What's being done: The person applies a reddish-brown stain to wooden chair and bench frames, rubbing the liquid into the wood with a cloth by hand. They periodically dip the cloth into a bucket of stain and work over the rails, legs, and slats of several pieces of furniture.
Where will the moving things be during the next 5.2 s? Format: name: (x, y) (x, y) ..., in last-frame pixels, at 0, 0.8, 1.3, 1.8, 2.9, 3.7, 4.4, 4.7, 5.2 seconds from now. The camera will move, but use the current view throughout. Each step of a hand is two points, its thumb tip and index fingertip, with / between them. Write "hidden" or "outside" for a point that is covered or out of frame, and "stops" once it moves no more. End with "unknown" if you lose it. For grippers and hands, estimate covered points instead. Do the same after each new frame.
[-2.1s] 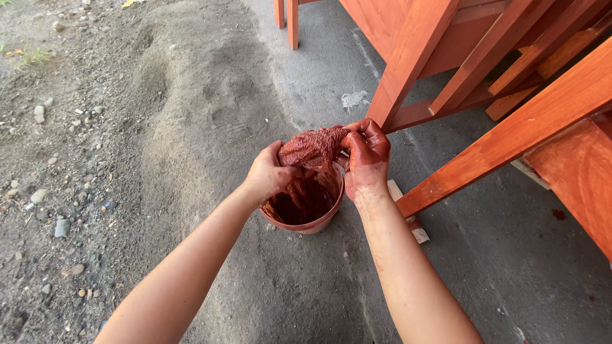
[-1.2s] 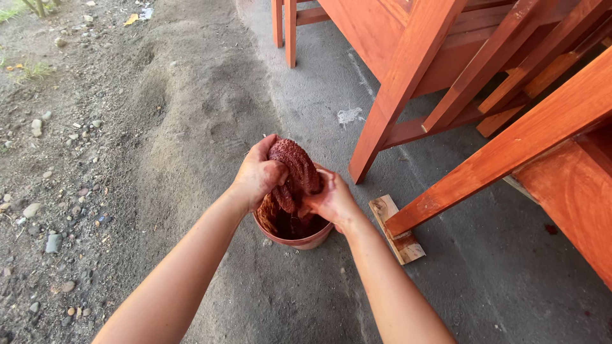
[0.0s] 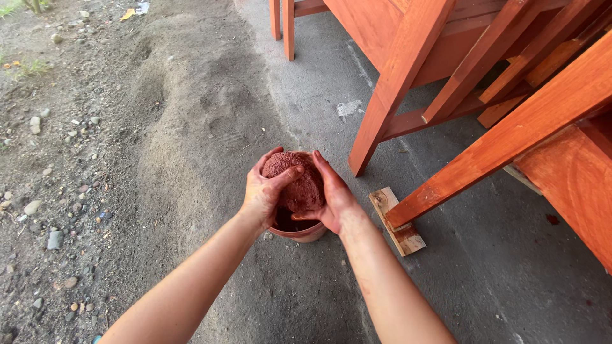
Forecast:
stain-soaked reddish-brown cloth: (296, 182) (291, 192) (296, 193) (300, 178) (293, 192) (300, 186) (298, 178) (295, 183) (290, 187)
left hand: (297, 167)/(285, 150) (288, 164)/(289, 164) (293, 166)/(295, 164) (293, 146)/(297, 153) (289, 163)/(298, 165) (293, 151)/(309, 165) (294, 152)/(293, 155) (291, 152)/(304, 155) (294, 162)/(312, 163)
right hand: (319, 155)/(298, 159) (296, 167)/(305, 166) (301, 171)/(309, 165) (307, 147)/(310, 144) (300, 170)/(310, 173) (315, 154)/(305, 159) (302, 151)/(317, 163) (296, 166)/(309, 163) (289, 176)/(298, 169)

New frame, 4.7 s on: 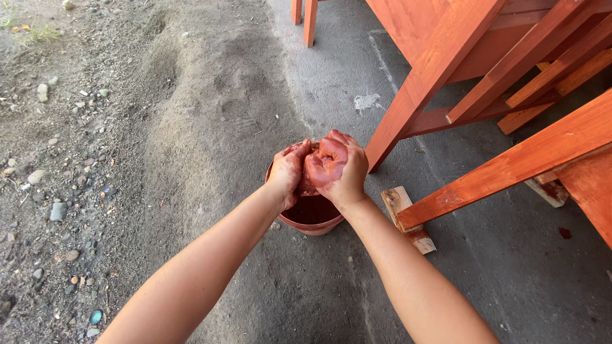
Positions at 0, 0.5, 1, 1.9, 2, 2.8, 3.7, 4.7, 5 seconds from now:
stain-soaked reddish-brown cloth: (308, 174) (302, 178) (301, 181) (315, 175) (317, 160) (316, 116) outside hidden hidden
small plastic stain bucket: (309, 199) (309, 199) (309, 199) (310, 189) (315, 174) (310, 128) stops
left hand: (306, 141)/(318, 146) (307, 152)/(326, 155) (308, 152)/(324, 156) (321, 197)/(319, 161) (326, 181)/(312, 145) (304, 100)/(292, 97) unknown
right hand: (312, 157)/(326, 155) (303, 166)/(313, 160) (305, 172)/(313, 163) (352, 188)/(346, 171) (354, 176)/(348, 168) (322, 134)/(330, 106) outside unknown

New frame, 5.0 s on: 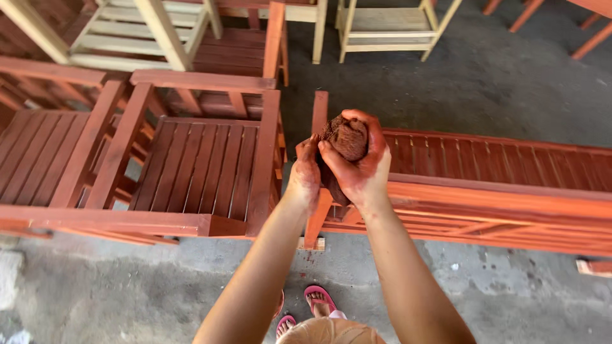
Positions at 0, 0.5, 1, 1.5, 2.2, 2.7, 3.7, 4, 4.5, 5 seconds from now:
stain-soaked reddish-brown cloth: (342, 148) (300, 162) (317, 144) (320, 144) (352, 137) (338, 137) (331, 166) (295, 176) (414, 172) (592, 187)
left hand: (309, 135)/(323, 128) (285, 149)/(281, 132) (288, 156)/(287, 140) (307, 156)/(315, 110) (340, 109)/(329, 101) (338, 115)/(317, 111) (290, 149)/(288, 127) (270, 125)/(266, 106) (321, 162)/(325, 135) (386, 178)/(393, 150)
right hand: (324, 142)/(346, 113) (291, 171)/(308, 148) (313, 158)/(324, 131) (349, 118)/(346, 106) (388, 119)/(379, 117) (378, 115)/(360, 116) (326, 175)/(328, 150) (295, 182)/(289, 158) (408, 179)/(407, 160) (571, 192)/(581, 177)

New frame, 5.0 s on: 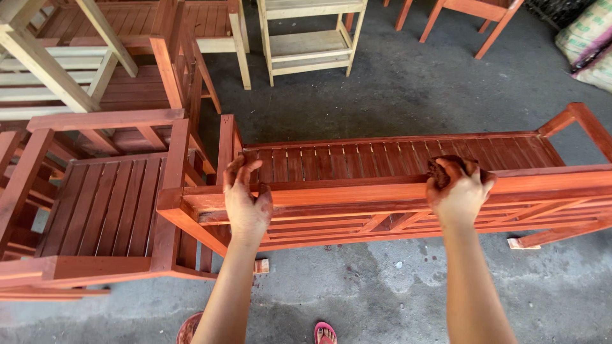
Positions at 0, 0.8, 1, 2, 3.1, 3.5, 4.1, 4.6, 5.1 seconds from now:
stain-soaked reddish-brown cloth: (447, 170) (210, 181) (321, 180) outside outside outside outside outside outside
left hand: (258, 190)/(258, 163) (199, 198)/(192, 166) (284, 190)/(282, 153) (444, 173)/(442, 147) (577, 179)/(569, 148) outside outside outside (544, 157)/(535, 125)
right hand: (434, 177)/(438, 163) (212, 202)/(204, 187) (310, 197)/(303, 179) (589, 181)/(599, 164) (606, 186)/(611, 164) outside outside outside outside

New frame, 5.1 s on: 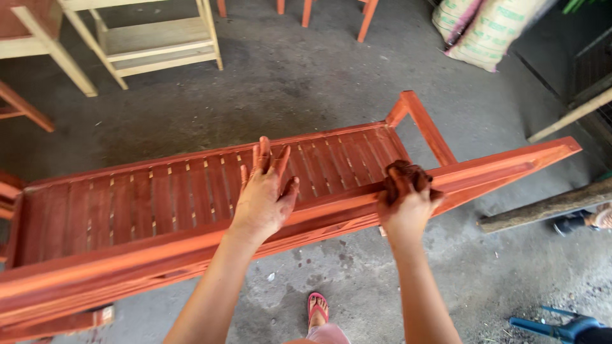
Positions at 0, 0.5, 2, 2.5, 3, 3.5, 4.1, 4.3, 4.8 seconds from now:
stain-soaked reddish-brown cloth: (404, 178) (190, 220) outside outside outside outside outside outside outside
left hand: (295, 182)/(285, 145) (100, 249)/(64, 211) outside outside outside outside outside outside outside
right hand: (387, 188)/(390, 171) (172, 254)/(168, 215) outside outside outside outside outside outside outside

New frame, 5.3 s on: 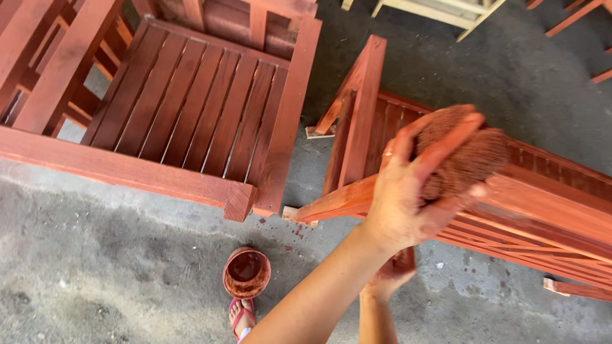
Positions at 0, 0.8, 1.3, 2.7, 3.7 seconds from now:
stain-soaked reddish-brown cloth: (461, 155) (405, 176) (392, 179) (398, 160) (343, 193)
left hand: (467, 202)/(454, 144) (411, 194)/(412, 153) (398, 189)/(394, 158) (402, 170)/(400, 136) (348, 201)/(343, 185)
right hand: (392, 238)/(390, 236) (478, 227)/(479, 212) (469, 220)/(477, 201) (393, 233)/(392, 223) (371, 239)/(367, 232)

